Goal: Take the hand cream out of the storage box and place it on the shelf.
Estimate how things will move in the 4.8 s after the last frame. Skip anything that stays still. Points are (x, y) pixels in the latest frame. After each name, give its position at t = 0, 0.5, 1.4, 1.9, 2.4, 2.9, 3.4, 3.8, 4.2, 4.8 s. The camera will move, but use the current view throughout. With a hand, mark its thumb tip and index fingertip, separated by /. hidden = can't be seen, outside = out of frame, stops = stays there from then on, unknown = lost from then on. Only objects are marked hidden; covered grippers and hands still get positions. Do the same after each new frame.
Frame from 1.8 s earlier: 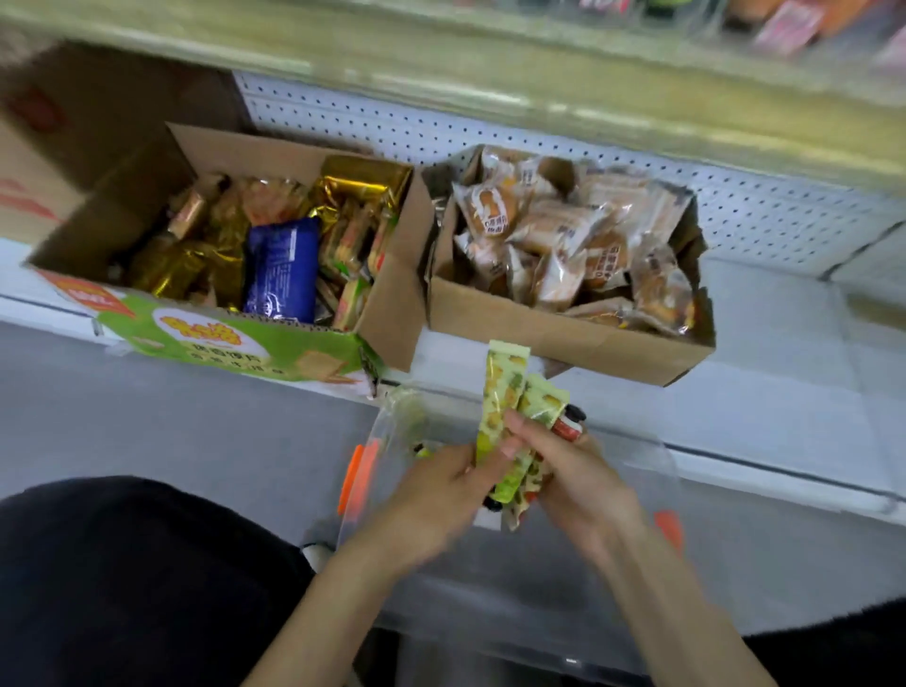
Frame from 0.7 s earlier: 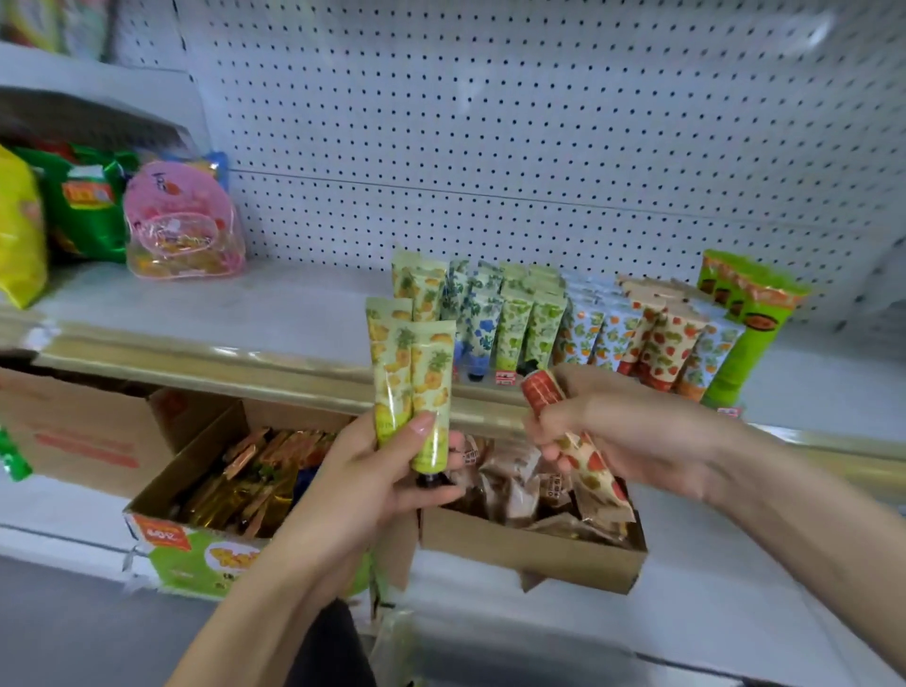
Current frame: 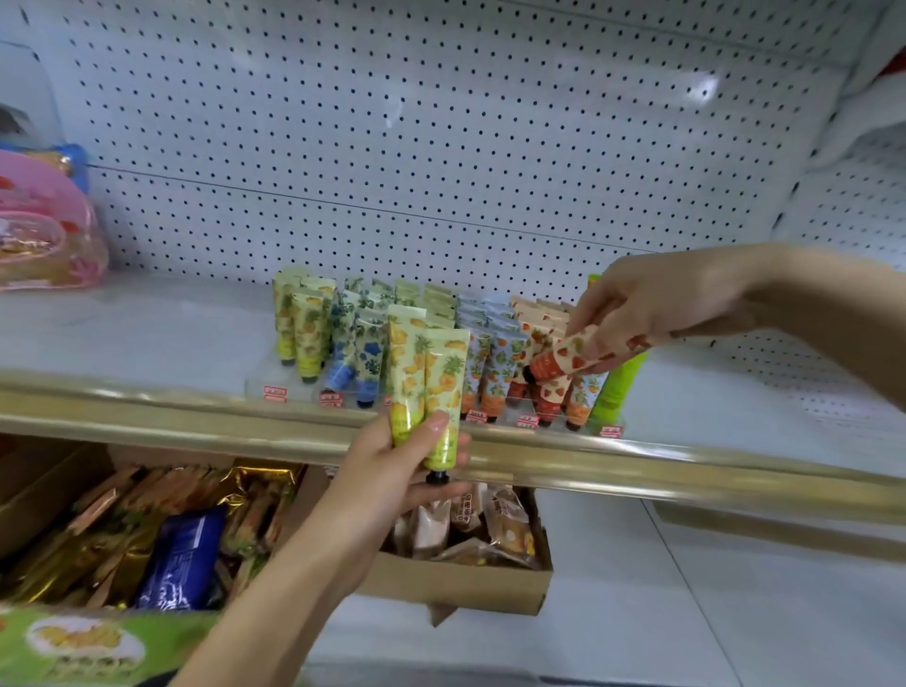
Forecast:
strawberry hand cream tube: (579, 351) (549, 342) (532, 367) (531, 372) (525, 393) stops
yellow pineapple hand cream tube: (444, 401) (436, 394) (435, 394) (436, 403) (450, 408) (361, 366) (267, 304) (275, 328) stops
yellow pineapple hand cream tube: (406, 374) (399, 367) (400, 367) (400, 373) (414, 387) (278, 381) (142, 377) (148, 384) (161, 386) (223, 364)
left hand: (445, 414)/(454, 409) (434, 406)/(443, 397) (433, 407)/(441, 396) (434, 416)/(442, 403) (444, 434)/(452, 414) (303, 413)/(316, 392) (128, 385)/(196, 389) (138, 396)/(192, 397) (148, 397)/(198, 395) (210, 381)/(258, 391)
right hand: (579, 358)/(573, 358) (550, 328)/(572, 317) (526, 357)/(542, 328) (534, 352)/(538, 324) (449, 363)/(459, 365) (365, 338)/(383, 333) (259, 271)/(280, 262) (260, 301)/(286, 283) (260, 299)/(290, 285) (221, 335)/(251, 336)

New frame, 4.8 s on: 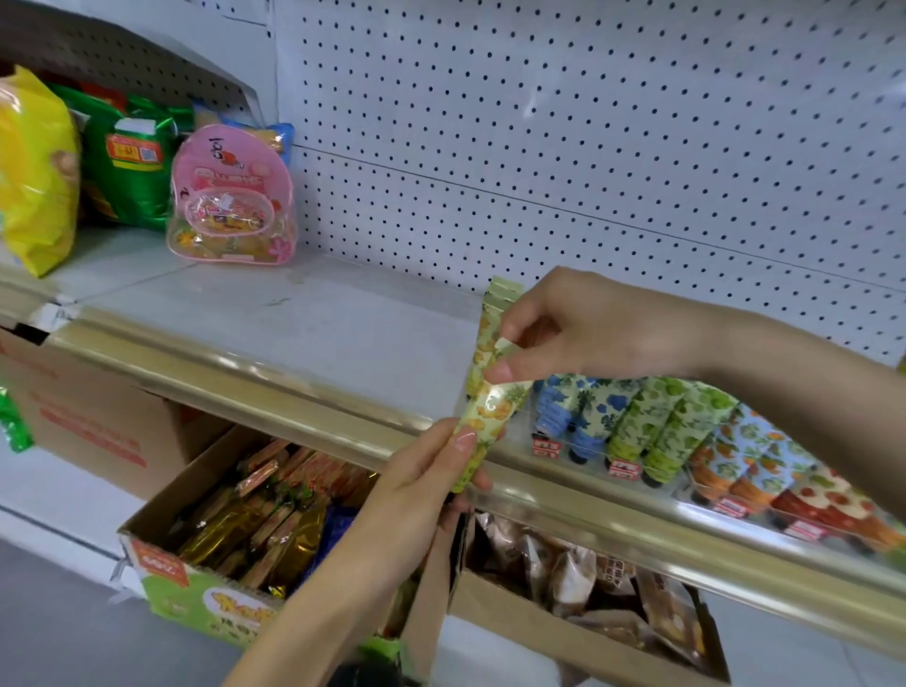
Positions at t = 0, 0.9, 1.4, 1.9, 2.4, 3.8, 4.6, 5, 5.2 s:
yellow pineapple hand cream tube: (488, 415) (536, 363) (528, 377) stops
yellow pineapple hand cream tube: hidden hidden hidden hidden outside outside outside outside (605, 665)
left hand: (472, 434)/(501, 443) (502, 488)/(459, 386) (506, 495)/(459, 388) (507, 493)/(461, 388) (565, 551)/(514, 437) outside outside (410, 616)/(408, 583) (436, 527)/(416, 468)
right hand: (482, 374)/(507, 377) (537, 335)/(561, 330) (527, 353)/(556, 353) (526, 349)/(549, 342) (635, 525)/(601, 414) outside outside outside (595, 652)/(611, 638)

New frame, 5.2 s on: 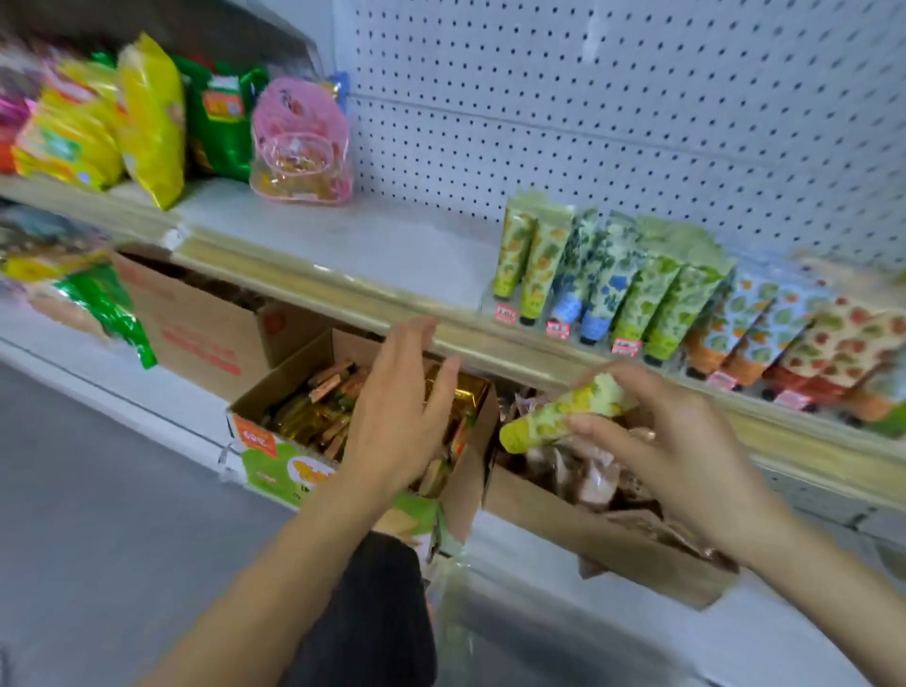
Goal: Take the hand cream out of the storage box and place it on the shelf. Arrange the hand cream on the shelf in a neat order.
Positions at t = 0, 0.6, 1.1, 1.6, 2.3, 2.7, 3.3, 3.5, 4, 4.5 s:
yellow pineapple hand cream tube: (566, 412) (543, 207) (510, 249) (507, 262) stops
left hand: (456, 352)/(444, 319) (486, 332)/(479, 279) (484, 334)/(483, 282) (486, 335)/(482, 282) (478, 321)/(477, 276) (442, 212)/(447, 212) (447, 217)/(452, 227) stops
right hand: (565, 419)/(576, 406) (552, 189)/(567, 183) (508, 218)/(525, 210) (498, 225)/(523, 226) (511, 187)/(526, 182) (627, 139)/(635, 143) (562, 164)/(567, 180) (534, 176)/(543, 191) (559, 200)/(572, 208) (603, 200)/(609, 206)

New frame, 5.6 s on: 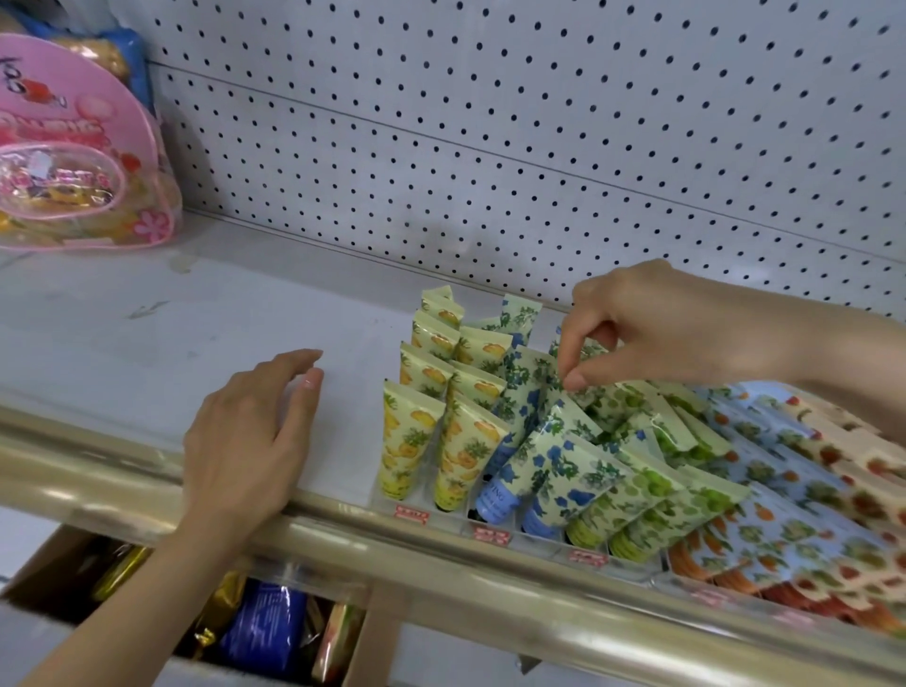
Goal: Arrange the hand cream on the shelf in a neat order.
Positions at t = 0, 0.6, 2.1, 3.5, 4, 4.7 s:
blueberry hand cream tube: (531, 462) (531, 462) (515, 457) (509, 475) stops
left hand: (306, 371)/(319, 347) (308, 372)/(318, 349) (313, 374)/(310, 358) (312, 373)/(311, 363) (311, 374)/(309, 362) (319, 380)/(329, 367)
right hand: (547, 382)/(551, 379) (572, 396)/(582, 408) (530, 391)/(558, 420) (519, 443)/(562, 470) (543, 449)/(570, 473) (618, 412)/(635, 422)

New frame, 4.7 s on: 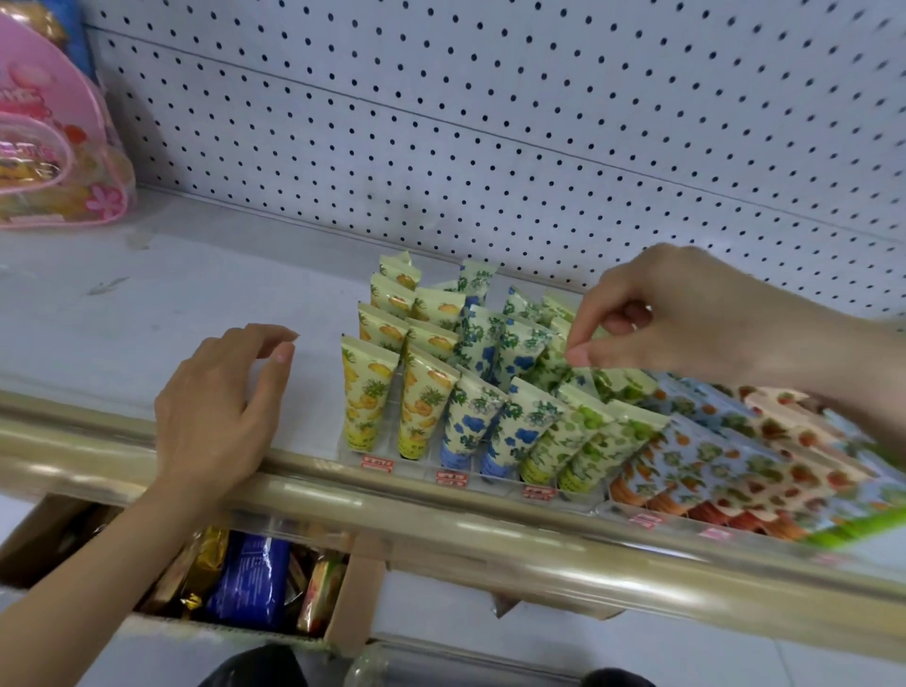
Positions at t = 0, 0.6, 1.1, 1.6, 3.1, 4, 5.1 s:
blueberry hand cream tube: (566, 365) (592, 373) (589, 372) (588, 373) (519, 369) stops
left hand: (282, 343)/(294, 334) (337, 470)/(338, 426) (327, 494)/(338, 417) (314, 503)/(334, 420) (303, 489)/(339, 418) (299, 491)/(339, 419) (293, 485)/(338, 419)
right hand: (554, 356)/(568, 363) (574, 361)/(603, 384) (576, 349)/(596, 369) (572, 352)/(599, 370) (496, 331)/(515, 343) (596, 362)/(626, 380) (518, 294)/(525, 304)

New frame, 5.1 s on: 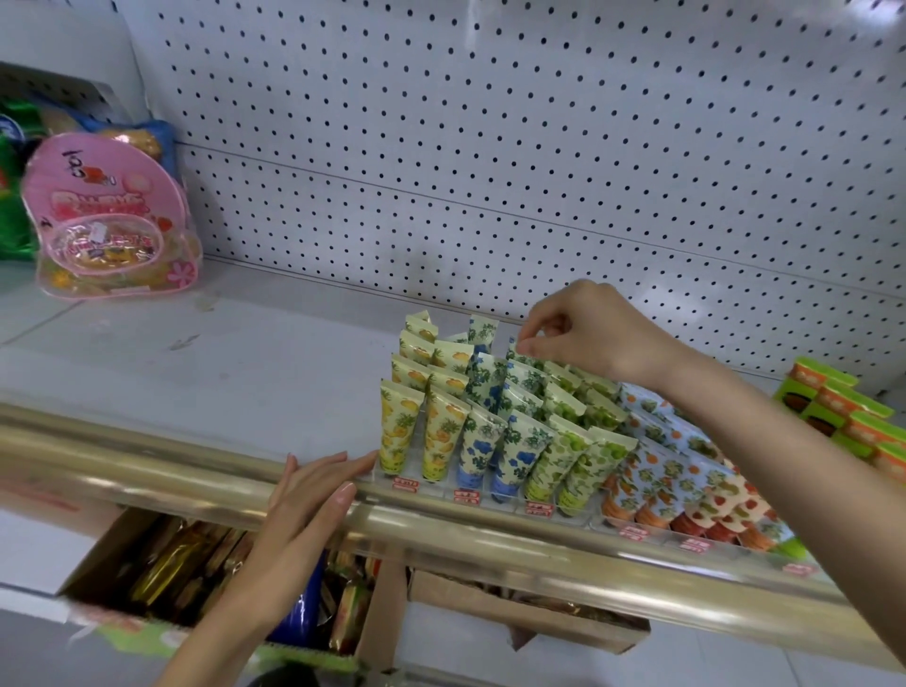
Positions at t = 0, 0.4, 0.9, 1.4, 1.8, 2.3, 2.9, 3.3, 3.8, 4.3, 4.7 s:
right hand: (515, 345)/(520, 352) (486, 352)/(489, 354) (475, 359)/(477, 362) (469, 364)/(475, 367) (470, 360)/(484, 365) (465, 366)/(486, 369) (464, 368)/(479, 374) (478, 377)/(495, 380) (487, 373)/(501, 378) (488, 374)/(508, 375) (493, 373)/(508, 381)

